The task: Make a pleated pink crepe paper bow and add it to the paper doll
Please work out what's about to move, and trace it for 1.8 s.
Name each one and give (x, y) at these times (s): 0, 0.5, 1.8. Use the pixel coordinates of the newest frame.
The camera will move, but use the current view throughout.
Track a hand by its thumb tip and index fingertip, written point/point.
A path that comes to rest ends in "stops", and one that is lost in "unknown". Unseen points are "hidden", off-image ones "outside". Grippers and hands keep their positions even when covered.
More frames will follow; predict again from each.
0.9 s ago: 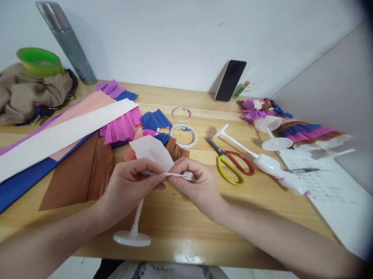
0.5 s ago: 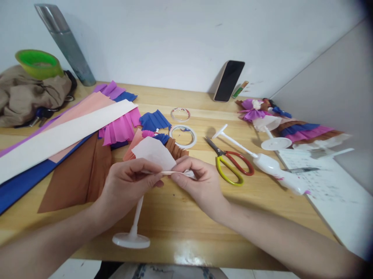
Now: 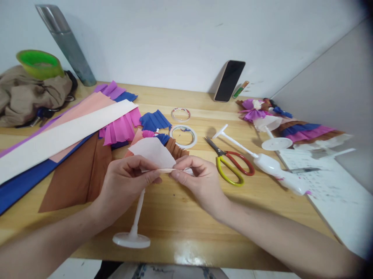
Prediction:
left hand: (162, 172)/(161, 176) (162, 172)/(159, 178) (158, 172)/(160, 166)
right hand: (170, 172)/(176, 173) (170, 173)/(180, 173) (176, 169)/(170, 167)

